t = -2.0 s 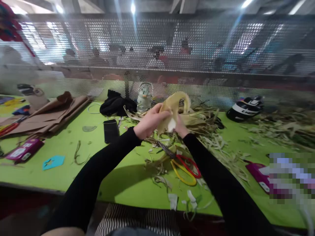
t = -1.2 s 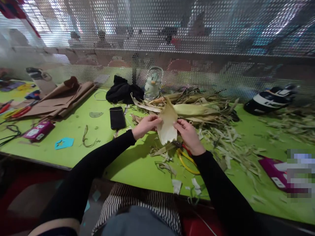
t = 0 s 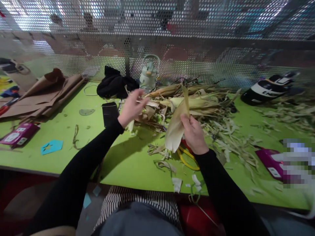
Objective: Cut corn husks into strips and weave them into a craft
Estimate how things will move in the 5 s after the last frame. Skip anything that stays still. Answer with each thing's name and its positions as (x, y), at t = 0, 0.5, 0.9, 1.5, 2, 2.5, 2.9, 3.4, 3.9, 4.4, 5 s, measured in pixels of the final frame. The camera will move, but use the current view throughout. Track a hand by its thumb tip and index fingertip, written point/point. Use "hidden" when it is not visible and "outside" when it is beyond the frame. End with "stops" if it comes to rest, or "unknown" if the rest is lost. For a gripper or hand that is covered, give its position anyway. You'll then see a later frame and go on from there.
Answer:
pale yellow corn husk: (179, 119) (166, 121) (165, 122) (166, 119) (165, 120) (157, 123) (168, 124) (173, 129) (173, 125) (177, 134) (171, 124)
left hand: (147, 100)/(146, 97) (166, 124)/(166, 124) (163, 125)/(159, 127) (165, 124)/(158, 126) (165, 123)/(164, 124) (160, 116)/(159, 118) (166, 120)/(169, 129) (173, 137)/(172, 139) (172, 138)/(170, 144) (170, 152)/(168, 161) (169, 135)/(168, 139)
right hand: (180, 113)/(178, 120) (168, 122)/(168, 124) (164, 125)/(166, 126) (163, 124)/(164, 125) (165, 123)/(164, 123) (177, 124)/(173, 118) (163, 123)/(165, 122) (166, 125)/(167, 125) (168, 123)/(171, 126) (188, 111)/(179, 120) (168, 123)/(172, 128)

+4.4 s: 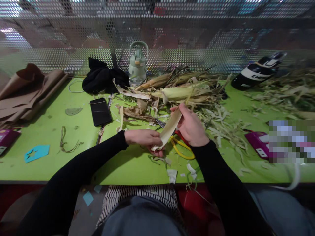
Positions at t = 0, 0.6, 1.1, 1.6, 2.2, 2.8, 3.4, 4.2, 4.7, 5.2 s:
pale yellow corn husk: (170, 126) (164, 115) (165, 118) (160, 114) (160, 117) (164, 123) (164, 128) (157, 120) (161, 131) (163, 131)
left hand: (164, 145)/(162, 154) (162, 127)/(162, 131) (161, 115)/(163, 119) (157, 115)/(158, 120) (158, 115)/(157, 123) (158, 124)/(154, 126) (155, 124)/(155, 123) (142, 111)/(146, 111) (159, 129)/(157, 131) (163, 139)/(157, 139)
right hand: (180, 100)/(172, 110) (161, 115)/(165, 120) (160, 116)/(166, 118) (160, 116)/(162, 117) (158, 117)/(162, 117) (156, 123)/(155, 123) (160, 127)/(159, 124) (158, 128)/(160, 127) (158, 135)/(158, 137) unknown

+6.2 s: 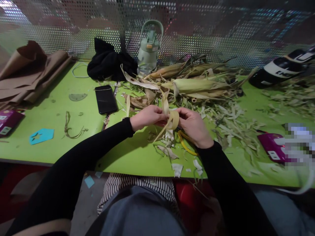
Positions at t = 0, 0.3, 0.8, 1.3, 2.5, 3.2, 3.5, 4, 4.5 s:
pale yellow corn husk: (170, 118) (170, 117) (164, 110) (165, 104) (154, 100) (151, 140) (151, 137) stops
left hand: (169, 121)/(168, 122) (169, 124)/(170, 124) (169, 112)/(172, 111) (167, 99)/(171, 103) (143, 68)/(145, 80) (186, 105)/(171, 126) (176, 116)/(177, 123) (175, 116)/(176, 123) (177, 119)/(173, 125)
right hand: (168, 114)/(171, 117) (167, 114)/(171, 115) (164, 116)/(165, 115) (163, 118)/(164, 124) (164, 119)/(165, 127) (176, 111)/(172, 114) (181, 105)/(179, 110) (178, 110)/(177, 107) (188, 104)/(192, 101)

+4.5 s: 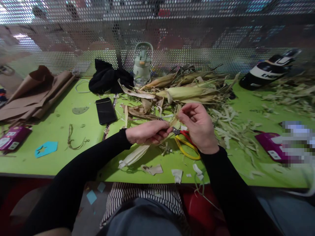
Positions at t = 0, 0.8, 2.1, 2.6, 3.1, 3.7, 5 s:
pale yellow corn husk: (150, 142) (172, 118) (89, 62) (101, 77) (112, 90) (133, 91) (125, 132)
thin green tying strand: (199, 181) (199, 181) (199, 181) (199, 181) (199, 181) (155, 128) (167, 93)
left hand: (171, 125)/(167, 130) (174, 121)/(170, 125) (84, 29)/(91, 51) unknown
right hand: (178, 110)/(182, 108) (172, 112)/(171, 115) (157, 90)/(161, 91) (220, 118)/(221, 120) (201, 170)/(204, 172) (152, 133)/(151, 130) (167, 81)/(174, 86)

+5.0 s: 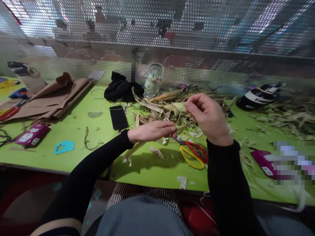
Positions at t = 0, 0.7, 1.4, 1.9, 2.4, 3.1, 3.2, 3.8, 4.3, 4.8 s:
pale yellow corn husk: (143, 140) (147, 125) (146, 129) (156, 117) (152, 132) (162, 123) (161, 121) (159, 138) (158, 143) (157, 148)
thin green tying strand: (182, 113) (165, 120) (167, 124) (157, 122) (168, 112) (165, 115) (166, 114) (165, 130) (157, 134) (161, 138)
left hand: (180, 127)/(175, 137) (157, 102)/(159, 101) (167, 113)/(161, 114) (156, 114)/(158, 116) (170, 106)/(162, 114) (165, 110)/(162, 111) (166, 110)/(163, 111) (164, 129)/(160, 127) (160, 138)/(154, 131) (157, 138)/(160, 136)
right hand: (181, 103)/(185, 106) (165, 122)/(170, 124) (165, 123)/(170, 129) (155, 121)/(161, 125) (168, 109)/(171, 111) (166, 114)/(165, 118) (167, 114)/(167, 117) (167, 130)/(168, 132) (161, 139)/(160, 139) (159, 134)/(159, 138)

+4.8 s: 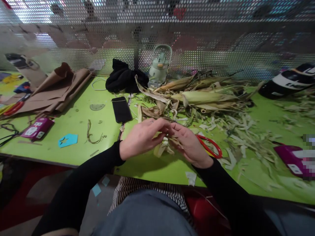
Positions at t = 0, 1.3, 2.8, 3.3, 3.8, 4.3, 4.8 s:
pale yellow corn husk: (163, 143) (164, 143) (162, 141) (163, 136) (170, 143) stops
thin green tying strand: (169, 132) (163, 134) (160, 130) (162, 124) (169, 135) stops
left hand: (164, 132)/(167, 129) (160, 133)/(159, 135) (159, 125)/(157, 127) (155, 122)/(153, 124) (169, 131)/(162, 132) (168, 133)/(162, 135) (171, 138)/(166, 136)
right hand: (167, 128)/(166, 131) (162, 134)/(160, 128) (162, 133)/(162, 136) (174, 128)/(174, 134) (180, 130)/(182, 139) (184, 128)/(185, 138) (171, 128)/(170, 135)

